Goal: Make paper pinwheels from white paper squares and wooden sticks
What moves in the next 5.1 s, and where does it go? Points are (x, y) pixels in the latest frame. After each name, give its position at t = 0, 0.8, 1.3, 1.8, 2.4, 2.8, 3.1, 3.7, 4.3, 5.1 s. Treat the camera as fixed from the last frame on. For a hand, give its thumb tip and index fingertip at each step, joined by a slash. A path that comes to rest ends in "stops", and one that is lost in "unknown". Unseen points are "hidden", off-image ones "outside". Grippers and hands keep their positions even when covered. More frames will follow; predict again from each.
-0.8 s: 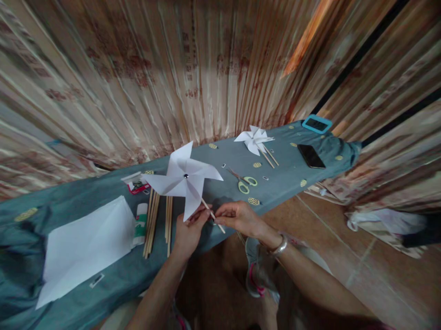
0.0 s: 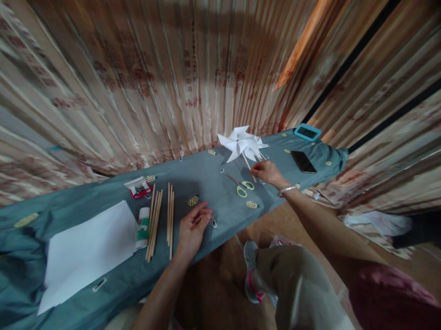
left hand: (212, 213)/(208, 205) (215, 213)/(213, 205) (214, 217)/(213, 209) (188, 220)/(191, 213) (135, 250)/(131, 237) (127, 259)/(123, 245) (125, 259)/(121, 246) (102, 253)/(104, 252) (102, 257)/(100, 256) (91, 247)/(89, 238)
right hand: (251, 171)/(250, 173) (258, 166)/(259, 166) (251, 167)/(253, 168) (192, 209)/(188, 213) (181, 216)/(178, 219) (181, 217)/(178, 219) (182, 217)/(178, 220) (182, 217)/(178, 219) (181, 216)/(177, 218) (121, 266)/(119, 255)

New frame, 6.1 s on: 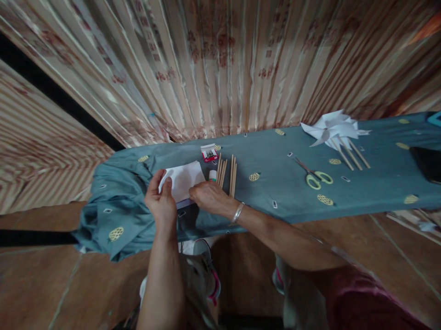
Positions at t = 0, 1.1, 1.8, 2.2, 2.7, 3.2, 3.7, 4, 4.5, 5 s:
white paper square: (183, 181) (184, 183) (182, 180) (181, 181) (180, 182) (236, 151) (268, 166) (273, 174) (273, 187) (271, 181)
left hand: (171, 178)/(164, 171) (170, 177)/(165, 170) (167, 177)/(162, 170) (166, 177)/(161, 171) (168, 176)/(157, 165) (218, 176)/(186, 155) (258, 178)/(237, 158) (264, 179)/(256, 172) (266, 186)/(254, 169) (268, 193)/(264, 183)

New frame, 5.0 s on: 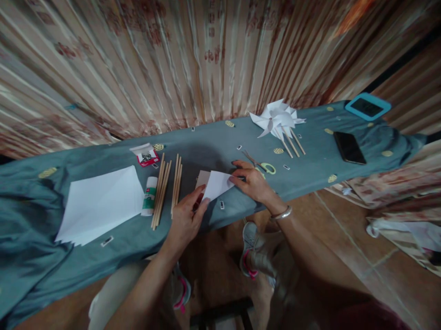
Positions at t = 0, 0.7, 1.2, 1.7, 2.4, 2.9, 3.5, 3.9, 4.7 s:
white paper square: (216, 184) (207, 187) (206, 187) (206, 187) (208, 187) (211, 187) (208, 187) (206, 189) (208, 184)
left hand: (208, 200)/(207, 188) (219, 215)/(220, 192) (225, 222)/(220, 198) (225, 224)/(221, 201) (222, 224)/(221, 199) (218, 223)/(221, 199) (209, 223)/(217, 201) (190, 248)/(200, 223) (205, 210)/(204, 191)
right hand: (231, 178)/(229, 180) (219, 177)/(213, 169) (217, 178)/(211, 177) (216, 178)/(211, 178) (218, 191)/(219, 175) (240, 175)/(242, 159) (231, 189)/(220, 190) (230, 189)/(221, 191) (221, 191)/(215, 188)

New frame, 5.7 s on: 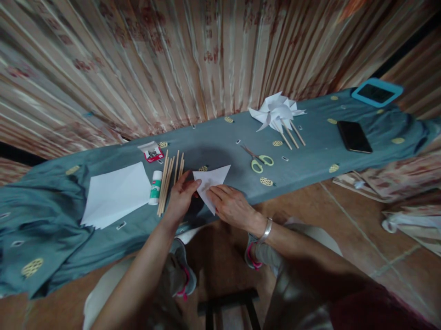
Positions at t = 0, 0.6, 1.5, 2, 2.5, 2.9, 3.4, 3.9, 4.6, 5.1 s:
white paper square: (210, 182) (209, 179) (207, 208) (208, 210) (208, 210) (207, 210) (203, 203) stops
left hand: (202, 180)/(193, 171) (195, 178)/(204, 170) (209, 189)/(210, 186) (208, 190)/(210, 188) (212, 193)/(208, 190) (211, 191)/(207, 189) (202, 183)/(199, 182) (197, 180)/(194, 178) (199, 179)/(196, 178) (195, 179)/(192, 177)
right hand: (215, 203)/(207, 197) (215, 185)/(216, 189) (212, 201)/(216, 203) (213, 201)/(217, 206) (212, 201)/(215, 206) (212, 201)/(216, 207) (210, 204)/(215, 206) (212, 200)/(213, 202) (210, 197)/(211, 191) (207, 202)/(213, 202)

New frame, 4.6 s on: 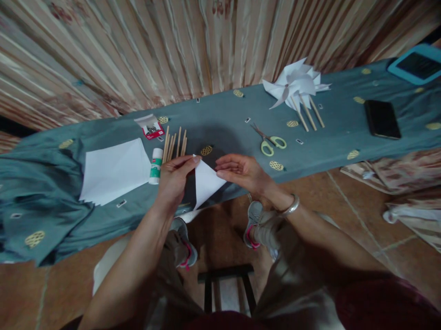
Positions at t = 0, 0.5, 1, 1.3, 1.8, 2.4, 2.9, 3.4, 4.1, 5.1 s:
white paper square: (207, 182) (204, 182) (199, 176) (206, 176) (213, 178) (204, 171) (205, 172) (204, 172) (203, 173) (204, 177)
left hand: (203, 158)/(199, 156) (198, 157)/(195, 155) (190, 153)/(186, 152) (196, 154)/(192, 153) (209, 158)/(206, 156) (201, 161)/(194, 159) (199, 162)/(193, 161) (198, 163)/(192, 162) (197, 163)/(191, 162) (203, 164)/(200, 160)
right hand: (215, 178)/(215, 171) (210, 183)/(216, 183) (210, 180)/(214, 178) (211, 174)/(214, 173) (212, 169)/(217, 172) (218, 172)/(217, 169) (218, 169)/(220, 168) (217, 169)/(219, 167) (217, 168)/(219, 167) (214, 174)/(217, 173)

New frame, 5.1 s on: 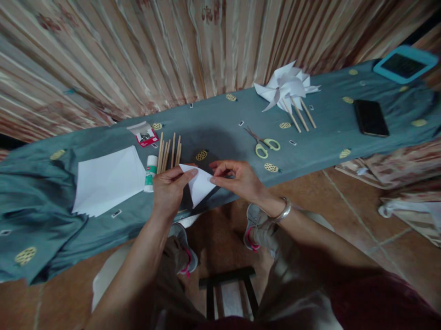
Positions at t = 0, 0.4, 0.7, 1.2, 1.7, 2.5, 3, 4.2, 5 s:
white paper square: (200, 183) (197, 183) (199, 185) (194, 181) (213, 170) (218, 185) (217, 187) (189, 174) (193, 175)
left hand: (198, 170)/(195, 167) (198, 171)/(197, 168) (201, 174)/(200, 172) (193, 167)/(189, 164) (201, 169)/(196, 165) (213, 178)/(215, 182) (212, 181)/(214, 184) (182, 170)/(183, 175) (185, 168)/(184, 170)
right hand: (210, 180)/(213, 179) (210, 182)/(213, 182) (212, 187)/(214, 187) (208, 184)/(208, 179) (217, 157)/(220, 157) (210, 173)/(213, 173) (209, 174)/(211, 175) (223, 166)/(227, 168) (222, 170)/(224, 174)

